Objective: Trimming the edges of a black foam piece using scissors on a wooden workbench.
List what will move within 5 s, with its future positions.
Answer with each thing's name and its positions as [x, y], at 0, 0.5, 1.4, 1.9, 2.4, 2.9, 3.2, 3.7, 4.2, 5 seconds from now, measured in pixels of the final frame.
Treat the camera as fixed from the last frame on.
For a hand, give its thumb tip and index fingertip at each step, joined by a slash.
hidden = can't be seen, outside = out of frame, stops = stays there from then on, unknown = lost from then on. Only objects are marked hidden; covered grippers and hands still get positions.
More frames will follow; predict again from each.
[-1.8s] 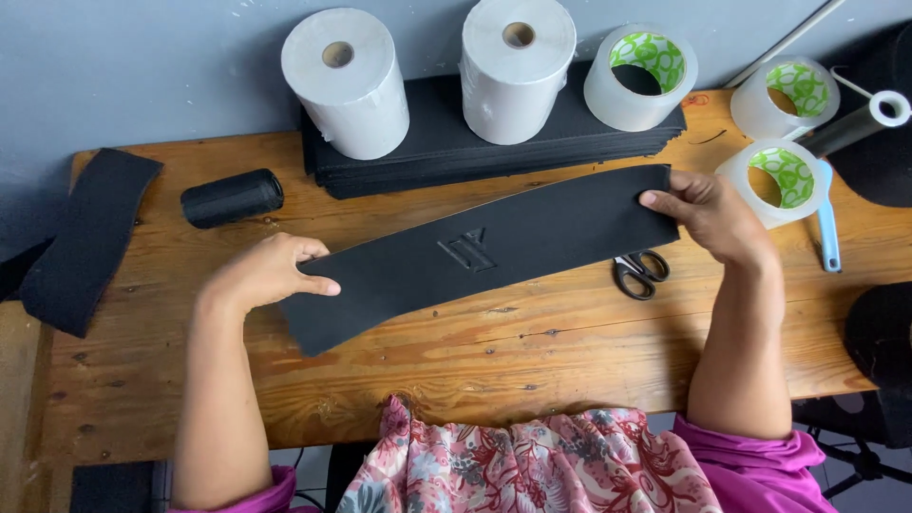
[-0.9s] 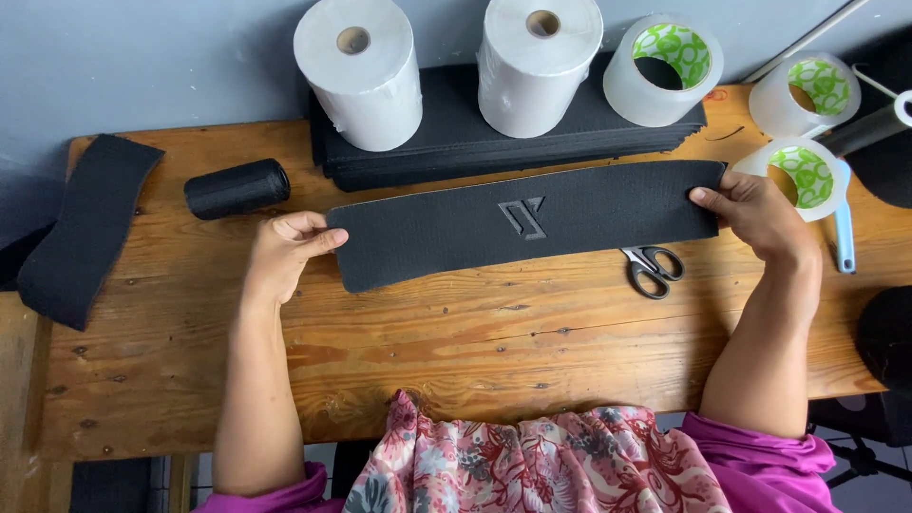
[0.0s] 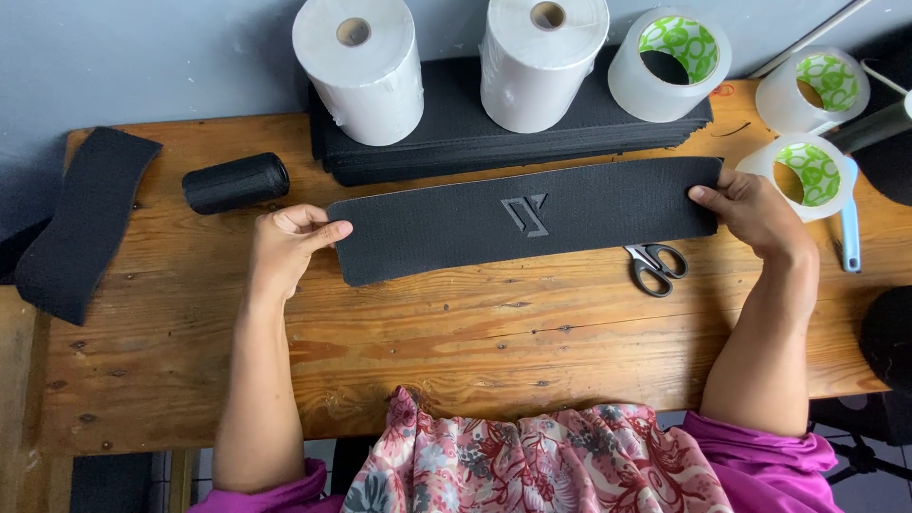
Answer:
black foam strip with embossed logo: [527, 217] [527, 216] [525, 216] [526, 217] [526, 216] [523, 216] [468, 220] [400, 255] [359, 260] [356, 268]
left hand: [349, 228]/[335, 228] [346, 225]/[337, 224] [348, 229]/[333, 232] [349, 231]/[334, 233] [345, 227]/[334, 231] [340, 224]/[330, 228] [284, 220]/[272, 224] [229, 259]/[208, 250] [339, 226]/[292, 179] [526, 229]/[503, 230]
right hand: [693, 190]/[685, 197] [691, 191]/[682, 194] [694, 190]/[685, 196] [692, 192]/[687, 199] [692, 190]/[696, 204] [690, 191]/[696, 207] [640, 202]/[635, 209] [565, 229]/[563, 244] [536, 241]/[552, 262] [520, 251]/[526, 262]

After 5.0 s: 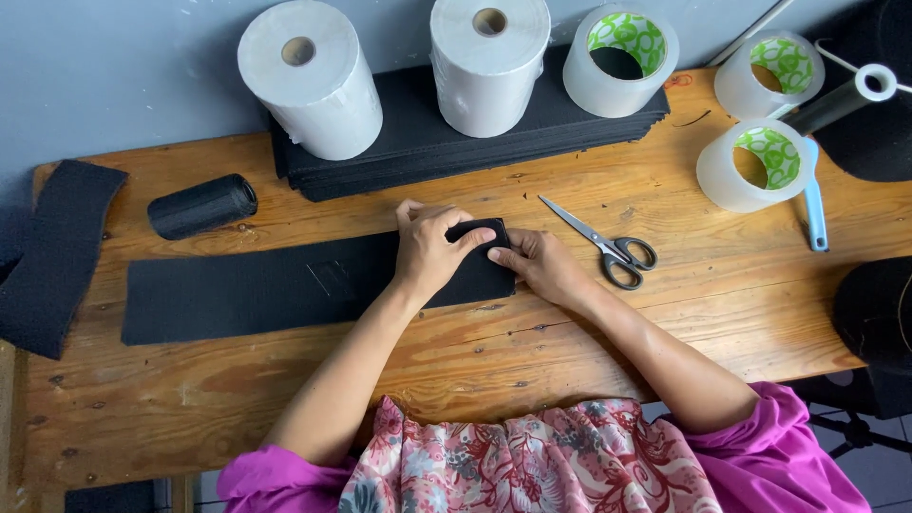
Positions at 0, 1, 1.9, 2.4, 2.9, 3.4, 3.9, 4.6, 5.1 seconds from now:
right hand: [490, 251]/[497, 262] [504, 262]/[513, 274] [502, 284]/[500, 290] [499, 291]/[498, 299] [499, 291]/[498, 298] [502, 292]/[500, 298] [499, 285]/[501, 295] [504, 294]/[500, 295] [621, 260]/[636, 243]

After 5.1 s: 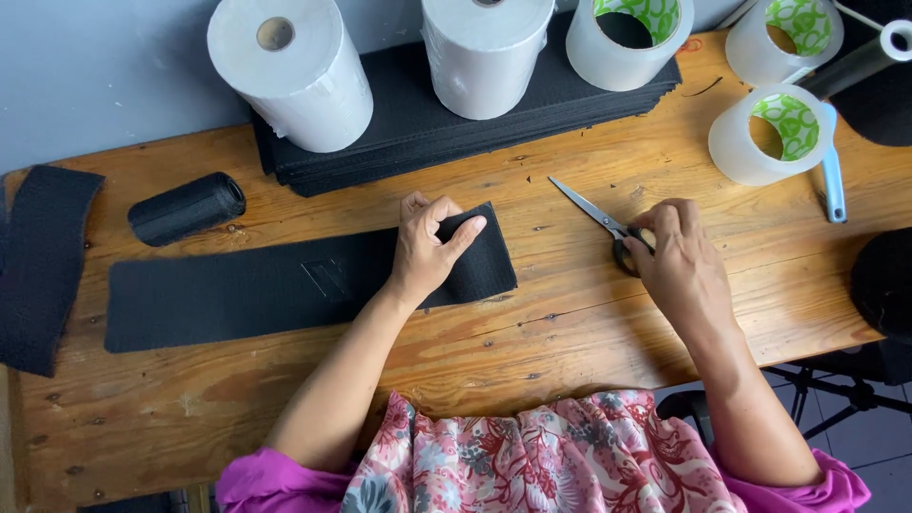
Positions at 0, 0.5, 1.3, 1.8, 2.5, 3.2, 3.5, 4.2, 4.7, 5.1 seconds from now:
black-handled scissors: [613, 227] [611, 226] [566, 259] [557, 264] [548, 294] [532, 300] [533, 301] [530, 302] [528, 301] [538, 298]
right hand: [631, 243]/[647, 225] [633, 260]/[646, 238] [562, 308]/[556, 306] [561, 303]/[559, 312] [555, 332]/[553, 344] [533, 334]/[541, 345] [535, 335]/[543, 347] [532, 336]/[536, 351] [529, 334]/[534, 352] [541, 330]/[540, 350]

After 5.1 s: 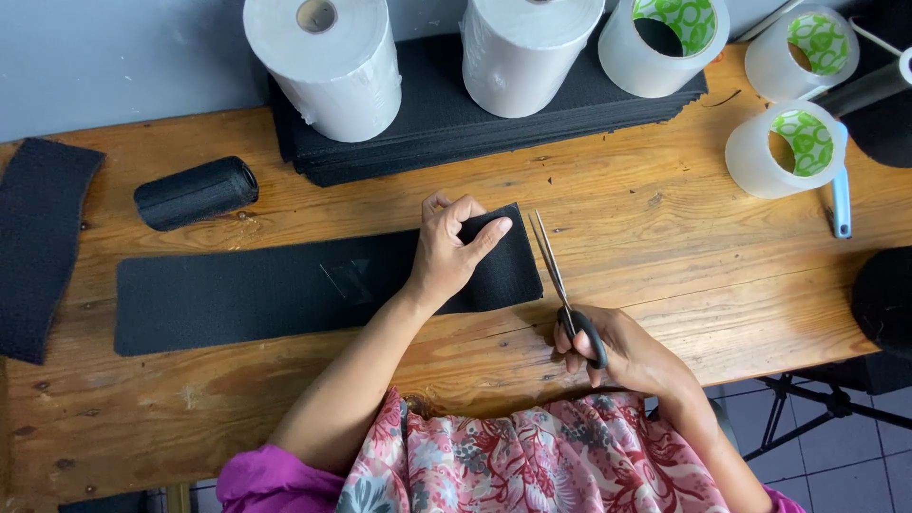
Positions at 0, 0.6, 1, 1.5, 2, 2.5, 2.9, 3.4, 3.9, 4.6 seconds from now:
right hand: [568, 333]/[559, 352] [556, 339]/[552, 355] [558, 339]/[555, 355] [550, 340]/[553, 352] [547, 342]/[557, 346] [543, 343]/[558, 347] [542, 345]/[558, 347] [547, 338]/[557, 351] stops

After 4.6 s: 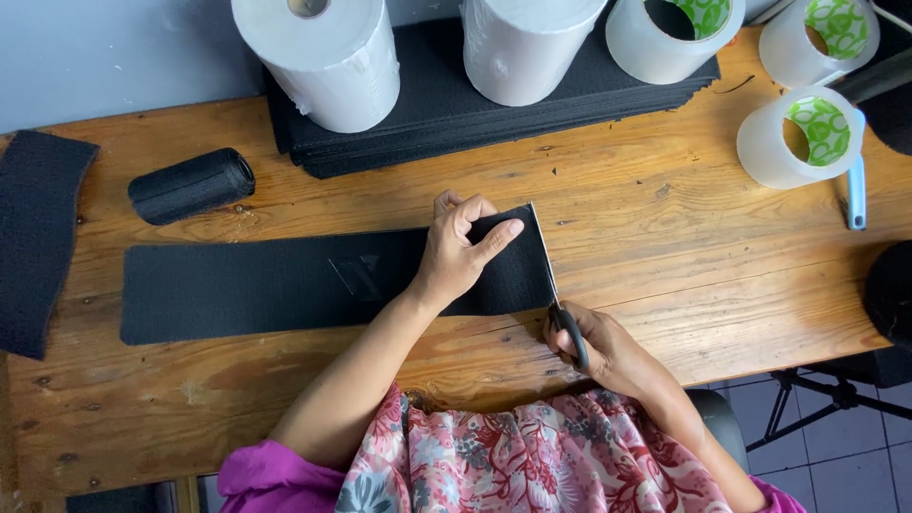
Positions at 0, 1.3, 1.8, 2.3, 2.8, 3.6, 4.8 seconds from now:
right hand: [548, 330]/[553, 348] [563, 330]/[570, 340] [557, 326]/[559, 340] [557, 319]/[554, 334] stops

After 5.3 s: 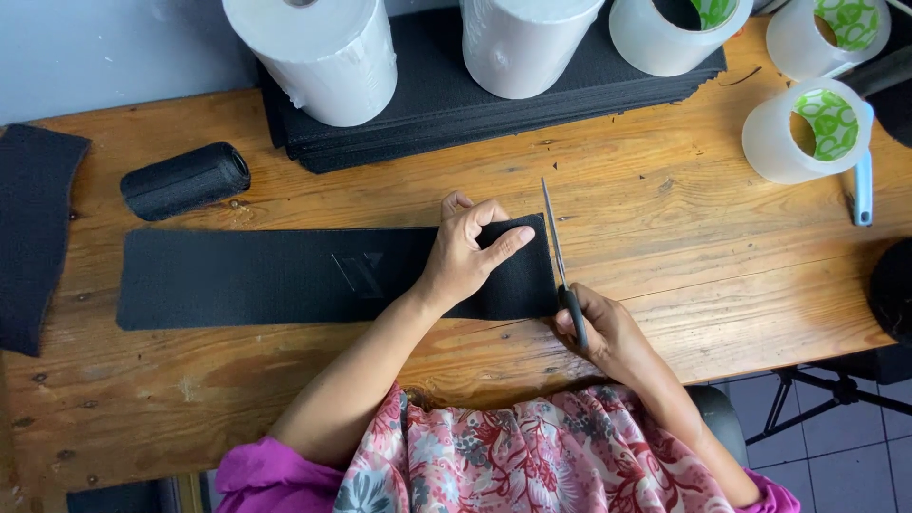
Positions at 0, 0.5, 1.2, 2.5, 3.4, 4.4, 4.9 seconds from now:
black-handled scissors: [563, 275] [580, 286] [565, 289] [557, 279] [558, 278] [589, 270] [583, 269]
right hand: [554, 313]/[564, 328] [581, 337]/[576, 341] [571, 334]/[557, 341] [553, 319]/[557, 328] [543, 323]/[556, 327] [560, 311]/[568, 325] [585, 315]/[584, 321]

